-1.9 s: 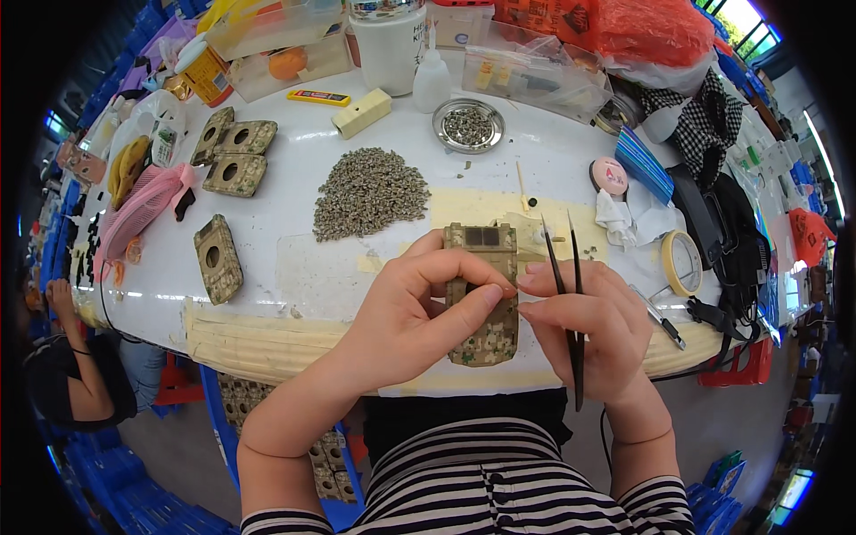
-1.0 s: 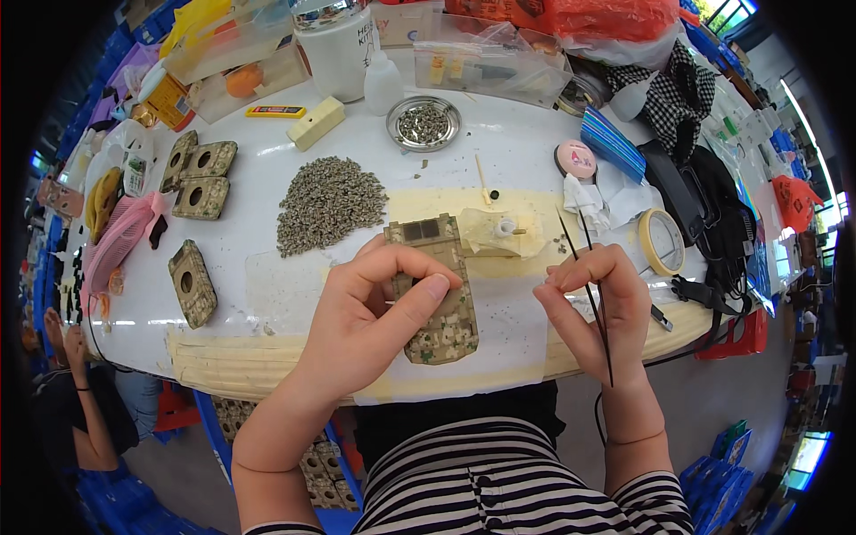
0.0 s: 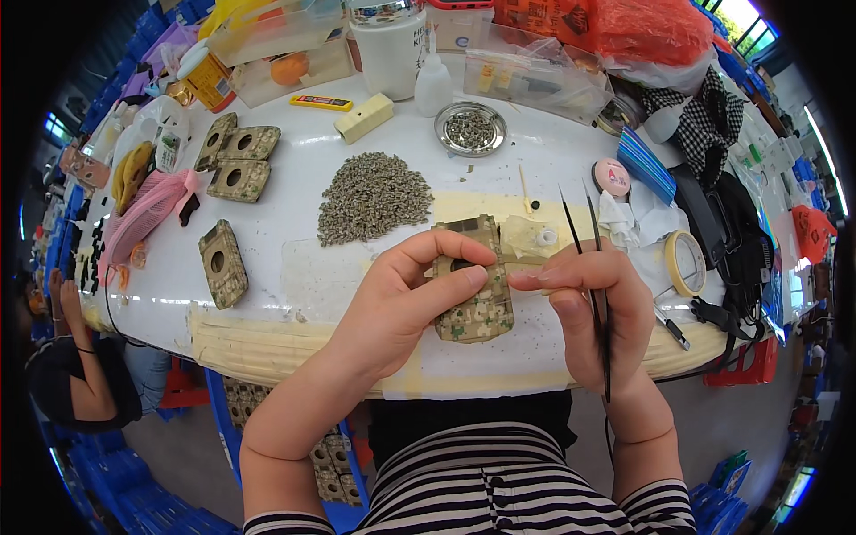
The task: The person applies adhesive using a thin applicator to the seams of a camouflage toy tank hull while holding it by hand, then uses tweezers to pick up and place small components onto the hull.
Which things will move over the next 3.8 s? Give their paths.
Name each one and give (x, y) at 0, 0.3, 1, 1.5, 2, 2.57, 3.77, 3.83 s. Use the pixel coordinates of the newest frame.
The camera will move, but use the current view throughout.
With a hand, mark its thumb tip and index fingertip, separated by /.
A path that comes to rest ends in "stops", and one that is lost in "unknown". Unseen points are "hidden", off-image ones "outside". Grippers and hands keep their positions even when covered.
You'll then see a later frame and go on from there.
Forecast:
black tweezers: (595, 294) (590, 295) (640, 274) (626, 283) (627, 303) (611, 291) (621, 292) (628, 289)
thin glue applicator with wooden handle: (550, 290) (544, 290) (585, 245) (558, 242) stops
right hand: (536, 294)/(546, 275) (531, 292)/(541, 275) (594, 243)/(601, 236) (573, 273)/(604, 215) (590, 314)/(587, 298) (577, 300)/(583, 301) (590, 296)/(593, 297) (597, 295)/(600, 293)

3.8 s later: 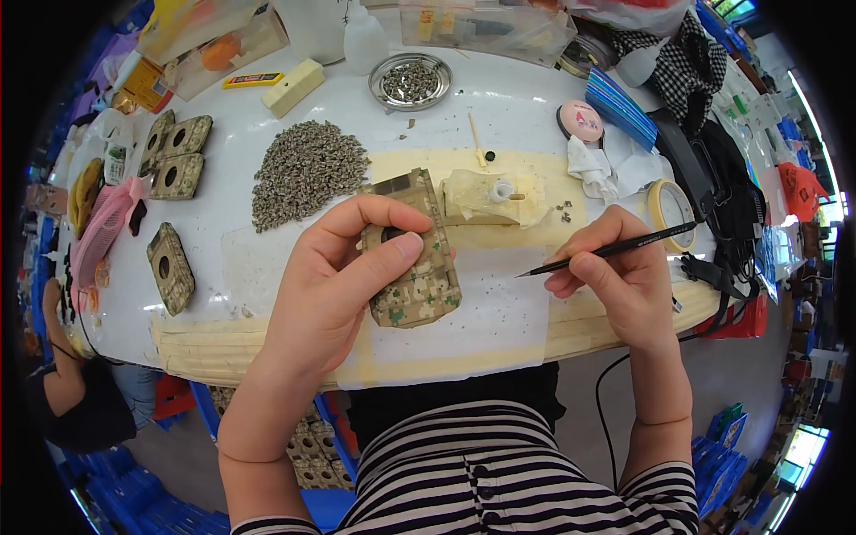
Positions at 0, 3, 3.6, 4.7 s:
black tweezers: (609, 249) (567, 266) stops
right hand: (571, 257)/(575, 255) (487, 292)/(501, 267) stops

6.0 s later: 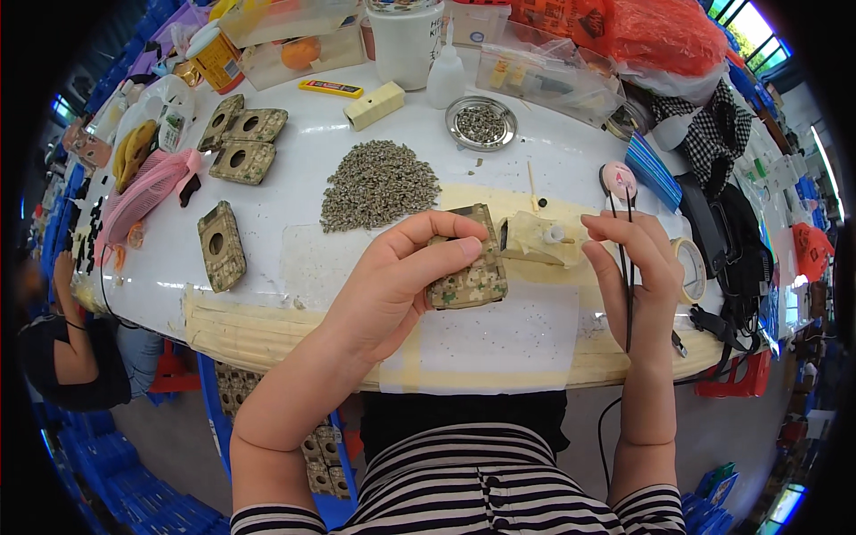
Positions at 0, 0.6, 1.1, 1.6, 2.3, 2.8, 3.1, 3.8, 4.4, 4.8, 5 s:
camouflage toy tank hull: (463, 258) (474, 276) (476, 281) (475, 281) (463, 265) (452, 249) stops
black tweezers: (627, 272) (634, 301) (599, 286) (593, 286) (600, 270) (546, 375) (535, 379) (469, 369) (523, 379) (512, 391) (511, 392)
thin glue applicator with wooden handle: (567, 241) (585, 286) (554, 281) (548, 281) (564, 228) stops
left hand: (464, 244)/(476, 235) (481, 268)/(488, 259) (490, 278)/(493, 267) (486, 277)/(489, 268) (469, 252)/(476, 244) (445, 224)/(457, 225) (445, 222)/(458, 224) (447, 221)/(460, 223) stops
right hand: (590, 244)/(599, 224) (577, 288)/(588, 268) (553, 283)/(549, 274) (546, 284)/(546, 276) (574, 240)/(589, 223) (501, 381)/(514, 340) (486, 383)/(489, 353) (471, 398)/(473, 376) (473, 380)/(490, 367) (469, 385)/(482, 370) (469, 383)/(482, 369)

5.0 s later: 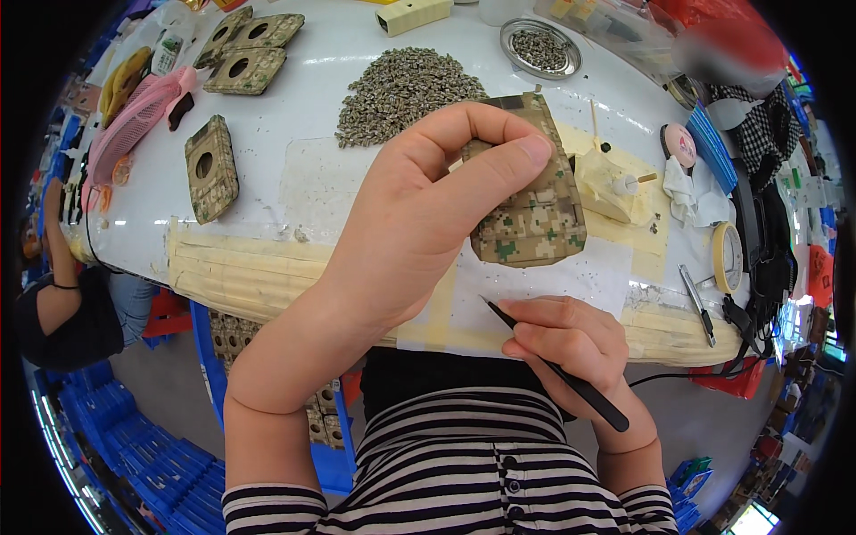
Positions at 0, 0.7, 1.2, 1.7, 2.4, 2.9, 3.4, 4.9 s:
camouflage toy tank hull: (524, 183) (538, 228) (547, 230) (541, 229) (541, 229) (542, 231) (540, 231) (531, 209)
black tweezers: (555, 364) (722, 277) (739, 265) (729, 275) (733, 265) (731, 268) (732, 269) (783, 334)
left hand: (522, 141)/(537, 147) (550, 201)/(557, 214) (551, 256)/(578, 200) (559, 257)/(580, 193) (560, 256)/(580, 192) (558, 258)/(582, 196) (560, 260)/(580, 197) (536, 222)/(560, 176)
right hand: (503, 347)/(527, 333) (699, 271)/(693, 266) (653, 300)/(681, 271) (617, 323)/(665, 282) (625, 317)/(666, 274) (622, 310)/(671, 276) (623, 313)/(669, 278) (798, 358)/(778, 299)

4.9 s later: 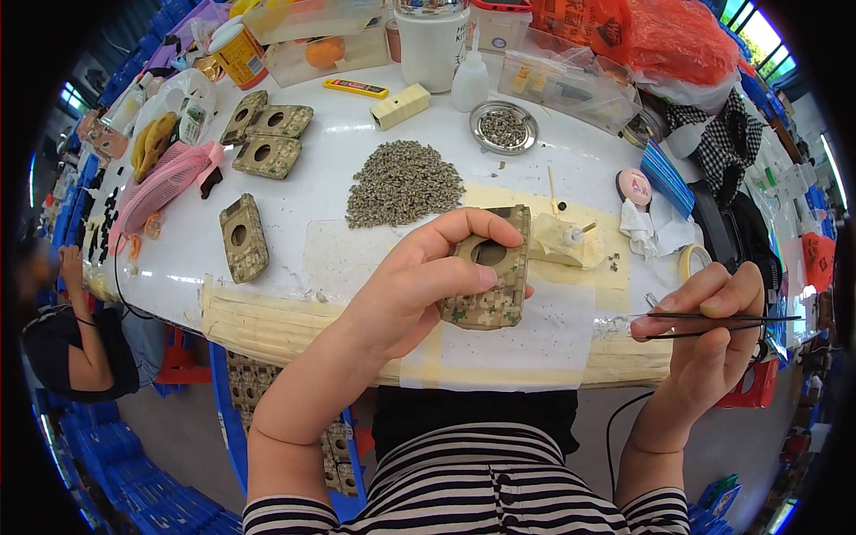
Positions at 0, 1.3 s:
camouflage toy tank hull: (487, 267) (437, 264)
black tweezers: (714, 322) (707, 301)
left hand: (488, 277)/(510, 239) (416, 258)/(433, 211)
right hand: (725, 336)/(712, 296) (712, 302)/(697, 284)

